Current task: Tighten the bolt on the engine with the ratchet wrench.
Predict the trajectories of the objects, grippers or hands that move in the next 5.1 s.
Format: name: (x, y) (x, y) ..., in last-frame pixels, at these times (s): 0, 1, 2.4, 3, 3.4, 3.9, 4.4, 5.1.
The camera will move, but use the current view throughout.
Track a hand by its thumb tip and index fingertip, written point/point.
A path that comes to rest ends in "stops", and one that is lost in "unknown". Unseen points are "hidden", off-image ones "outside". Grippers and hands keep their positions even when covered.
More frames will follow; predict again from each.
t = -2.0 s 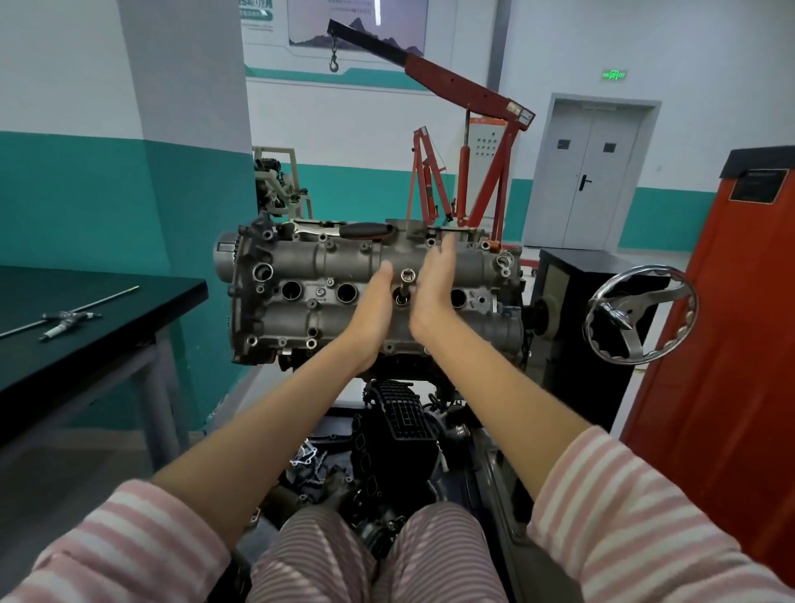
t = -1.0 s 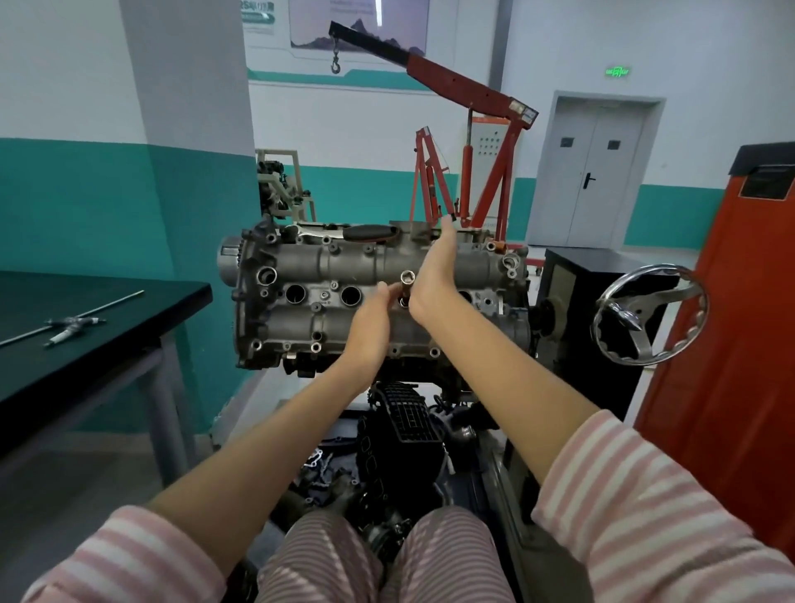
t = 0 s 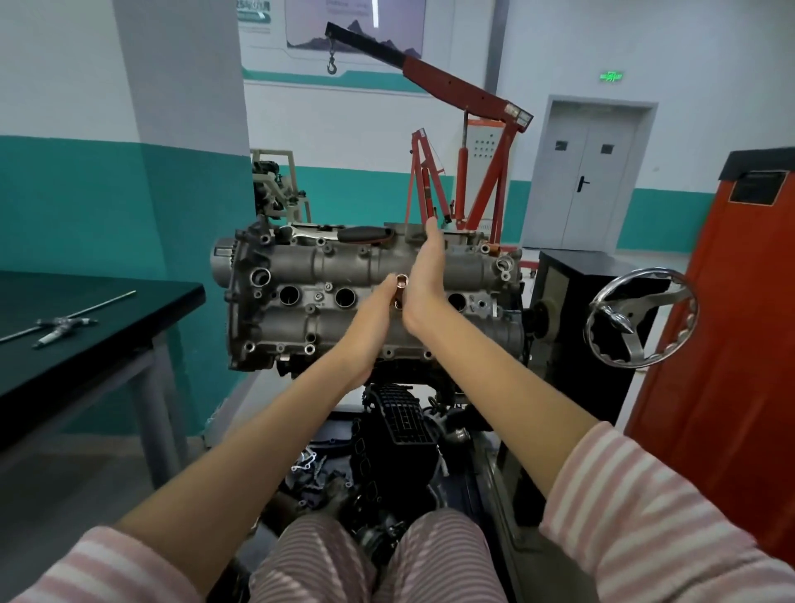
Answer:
left hand: (394, 276)/(418, 277) (403, 283)/(425, 283) (402, 254)/(422, 258) (401, 319)/(369, 297) (366, 264)/(373, 265) (380, 276)/(388, 270) (374, 275)/(387, 270) (402, 259)/(420, 262)
right hand: (428, 221)/(419, 236) (421, 228)/(413, 248) (405, 330)/(400, 285) (377, 308)/(416, 315) (432, 271)/(415, 279) (429, 259)/(407, 261) (428, 255)/(413, 262) (380, 295)/(380, 310)

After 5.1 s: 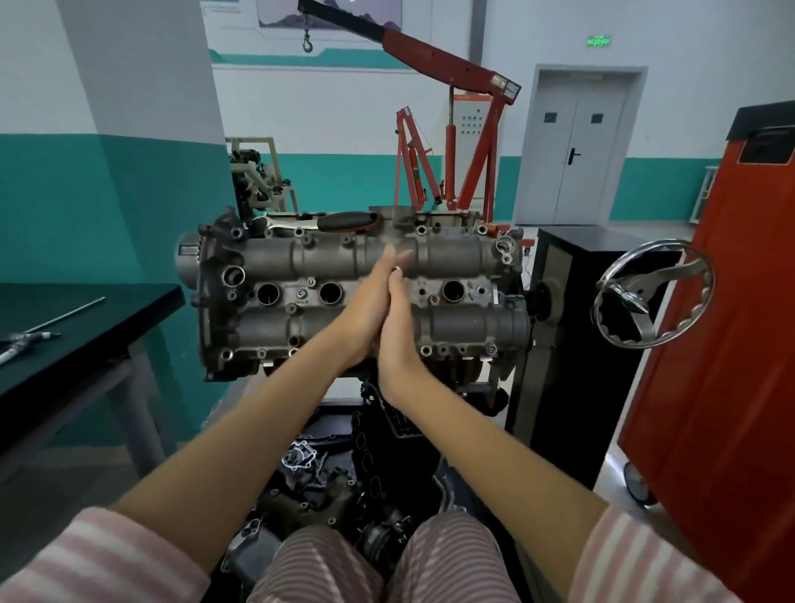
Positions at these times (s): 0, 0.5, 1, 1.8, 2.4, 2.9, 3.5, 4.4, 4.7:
left hand: (390, 247)/(411, 248) (396, 284)/(405, 261) (403, 284)/(376, 289) (404, 278)/(371, 294) (398, 287)/(382, 284) (403, 287)/(372, 302) (400, 286)/(389, 282) (399, 286)/(385, 288) (399, 285)/(381, 286)
right hand: (368, 289)/(370, 305) (413, 287)/(395, 269) (393, 289)/(400, 291) (385, 289)/(398, 299) (386, 294)/(387, 283) (392, 296)/(407, 302) (388, 296)/(395, 286) (389, 294)/(398, 297) (389, 295)/(400, 290)

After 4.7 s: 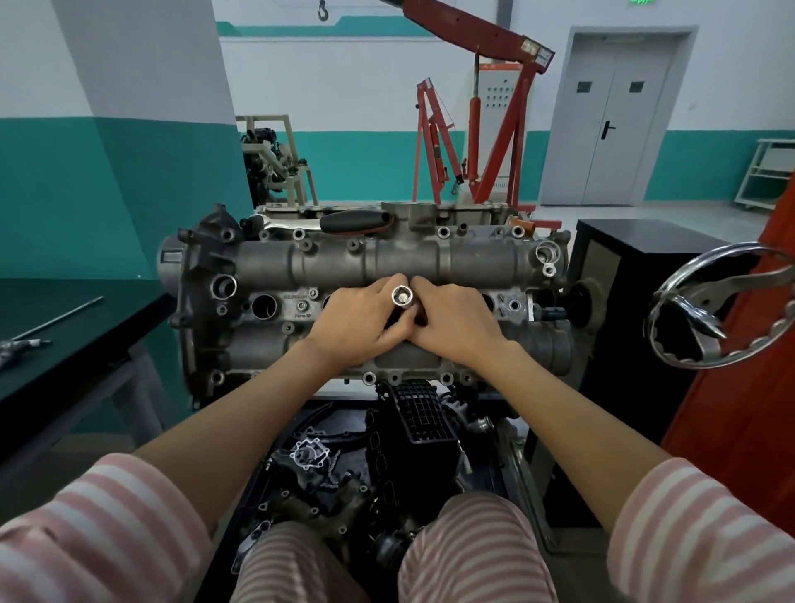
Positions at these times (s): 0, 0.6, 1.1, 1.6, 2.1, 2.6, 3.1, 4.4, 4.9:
right hand: (403, 310)/(417, 304) (404, 307)/(412, 316) (402, 305)/(412, 313) (401, 303)/(414, 314) (399, 305)/(410, 311) (394, 307)/(414, 314) (406, 307)/(410, 305) (404, 309)/(414, 305) (403, 307)/(424, 326)

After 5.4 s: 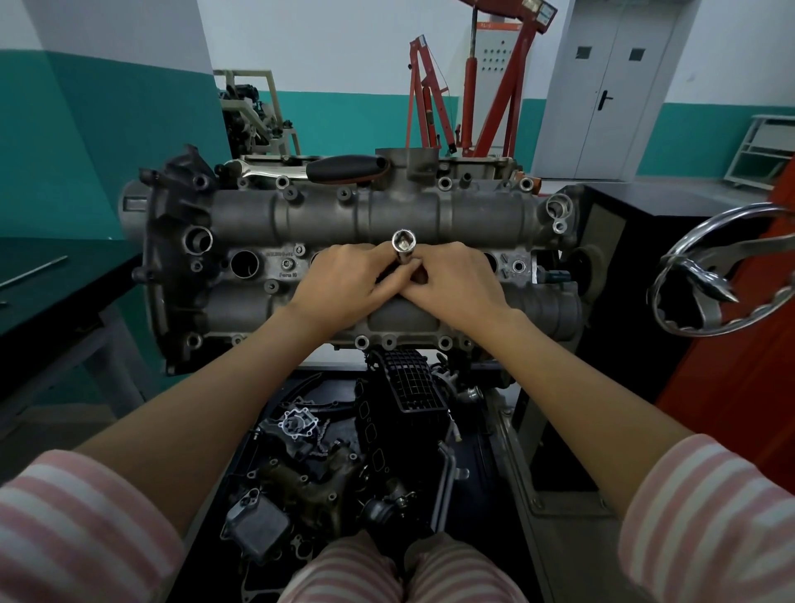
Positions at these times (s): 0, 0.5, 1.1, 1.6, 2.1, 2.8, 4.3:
right hand: (396, 265)/(409, 273) (393, 263)/(405, 250) (396, 264)/(410, 251) (399, 264)/(405, 256) (400, 261)/(407, 265) (397, 262)/(410, 267) (398, 259)/(406, 261)

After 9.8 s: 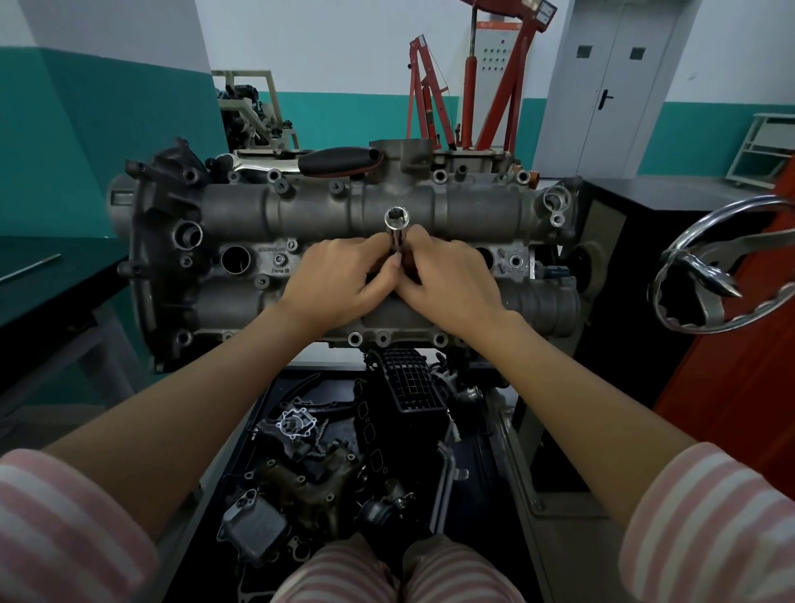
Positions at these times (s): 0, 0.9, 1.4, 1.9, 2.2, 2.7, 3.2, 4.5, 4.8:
chrome socket extension bar: (396, 224) (396, 221) (396, 232) stops
left hand: (400, 255)/(381, 265) (399, 254)/(384, 260) (403, 253)/(388, 245) (407, 249)/(389, 252) stops

